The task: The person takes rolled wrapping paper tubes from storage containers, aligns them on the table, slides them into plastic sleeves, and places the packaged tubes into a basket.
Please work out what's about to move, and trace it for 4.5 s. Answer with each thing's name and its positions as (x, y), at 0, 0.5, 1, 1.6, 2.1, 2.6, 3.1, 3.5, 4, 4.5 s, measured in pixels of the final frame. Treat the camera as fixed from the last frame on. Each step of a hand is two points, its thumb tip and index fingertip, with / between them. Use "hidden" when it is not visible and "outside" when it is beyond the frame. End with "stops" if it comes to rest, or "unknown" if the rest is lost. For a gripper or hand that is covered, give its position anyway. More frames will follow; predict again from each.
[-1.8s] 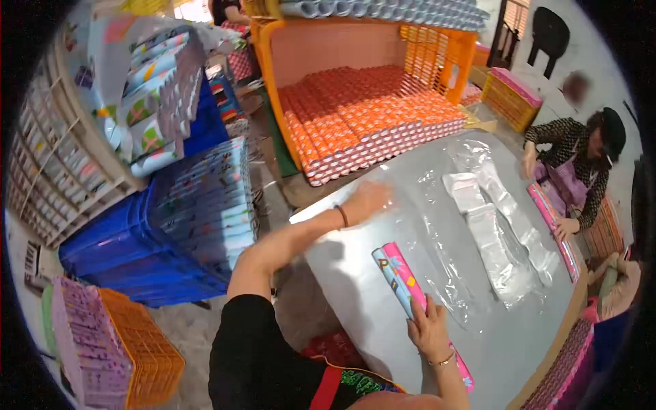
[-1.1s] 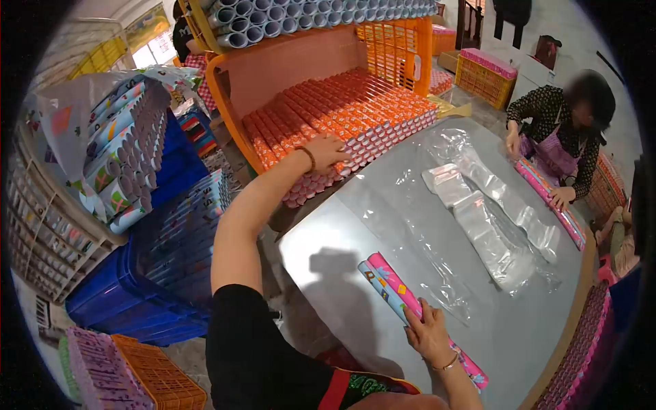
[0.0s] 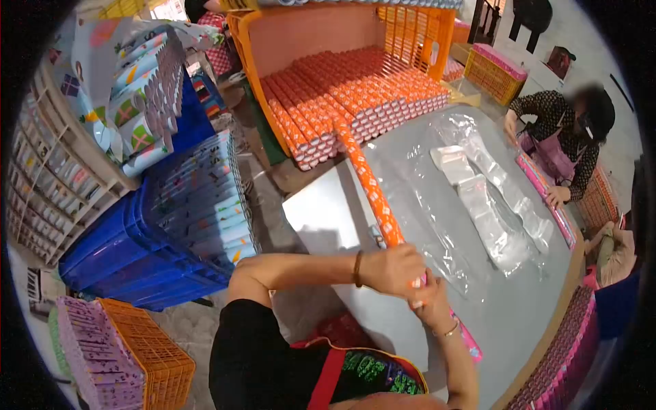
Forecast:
orange patterned wrapping paper roll: (373, 195) (374, 268) (381, 285) (400, 294) (403, 292) (403, 288) (400, 290) (406, 298) (426, 326) (438, 341)
light blue wrapping paper roll: (417, 290) (417, 291) (422, 294) (418, 297) (416, 289) (415, 286) (413, 285) (417, 293) (436, 318) (447, 334)
pink wrapping paper roll: (436, 297) (428, 285) (430, 288) (428, 288) (428, 282) (426, 279) (424, 279) (427, 285) (445, 310) (456, 327)
left hand: (417, 291)/(427, 289) (405, 354)/(425, 345) (416, 366)/(422, 364) (443, 380)/(450, 376) (449, 377)/(461, 375) (451, 374)/(462, 372) (449, 380)/(461, 377) (385, 294)/(426, 270) (400, 311)/(430, 281) (417, 321)/(443, 298)
right hand: (414, 296)/(412, 276) (412, 295)/(413, 273) (412, 294)/(413, 274) (412, 294)/(413, 274) (414, 290)/(411, 274) (412, 292)/(410, 276) (401, 308)/(410, 276) (402, 309)/(411, 278) (422, 335)/(432, 304) (413, 330)/(445, 300)

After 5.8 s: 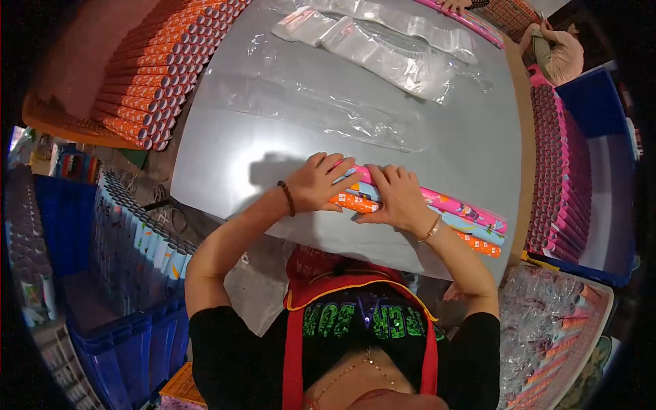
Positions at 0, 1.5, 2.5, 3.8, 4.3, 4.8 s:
orange patterned wrapping paper roll: (404, 215) (422, 230) (434, 231) (431, 222) stops
light blue wrapping paper roll: (410, 206) (427, 216) (438, 219) (437, 211) stops
pink wrapping paper roll: (417, 194) (431, 203) (443, 207) (443, 199) stops
clear plastic sleeve: (318, 111) (318, 111) (299, 124) (298, 107) (293, 122) (279, 143)
left hand: (338, 211)/(360, 174) (331, 122)/(326, 94) (393, 162)/(381, 160) (348, 170)/(361, 144) (355, 190)/(363, 175) (354, 192)/(359, 172)
right hand: (362, 221)/(372, 165) (367, 210)/(377, 181) (379, 212)/(390, 186) (385, 208)/(397, 174) (385, 203)/(398, 169) (384, 200)/(397, 167)

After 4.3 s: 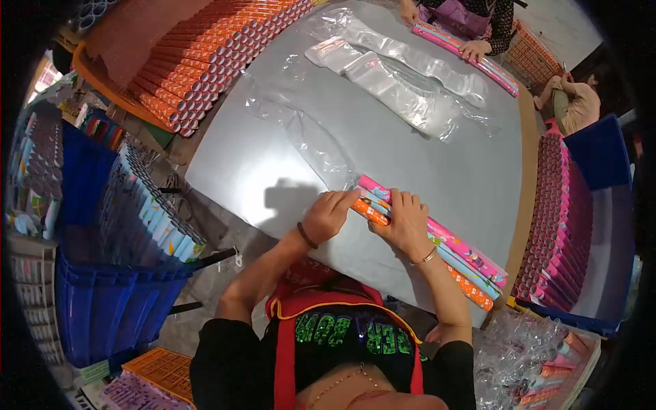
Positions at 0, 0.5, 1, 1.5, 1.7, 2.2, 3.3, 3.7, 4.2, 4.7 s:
orange patterned wrapping paper roll: (420, 246) (419, 249) (418, 246) (417, 246) (415, 247) (413, 245) (408, 250) (405, 249) (399, 240) (401, 242)
light blue wrapping paper roll: (426, 237) (427, 238) (425, 237) (424, 236) (423, 237) (420, 235) (414, 240) (411, 239) (405, 230) (407, 232)
pink wrapping paper roll: (434, 227) (434, 227) (433, 226) (431, 225) (430, 225) (427, 225) (421, 229) (418, 228) (411, 219) (413, 221)
clear plastic sleeve: (305, 135) (290, 151) (287, 152) (278, 162) (273, 164) (274, 167) (266, 175) (265, 178) (255, 172) (260, 170)
left hand: (348, 205)/(356, 190) (347, 206)/(354, 188) (345, 206)/(343, 197) (348, 211)/(350, 209) (346, 203)/(358, 184) (353, 210)/(371, 173) (346, 216)/(371, 184) (351, 219)/(381, 189) (327, 211)/(355, 181) (328, 208)/(326, 203)
right hand: (375, 223)/(392, 194) (375, 221)/(392, 192) (373, 220)/(392, 192) (372, 219)/(390, 191) (371, 220)/(390, 191) (370, 220)/(388, 194) (385, 247)/(403, 207) (383, 246)/(396, 209) (386, 243)/(401, 205) (385, 239)/(398, 204)

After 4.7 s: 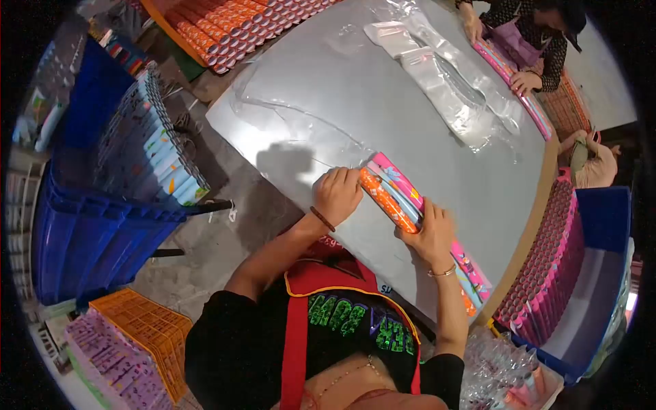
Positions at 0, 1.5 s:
clear plastic sleeve: (297, 125) (279, 155)
left hand: (356, 183)/(356, 177) (354, 181)/(383, 156)

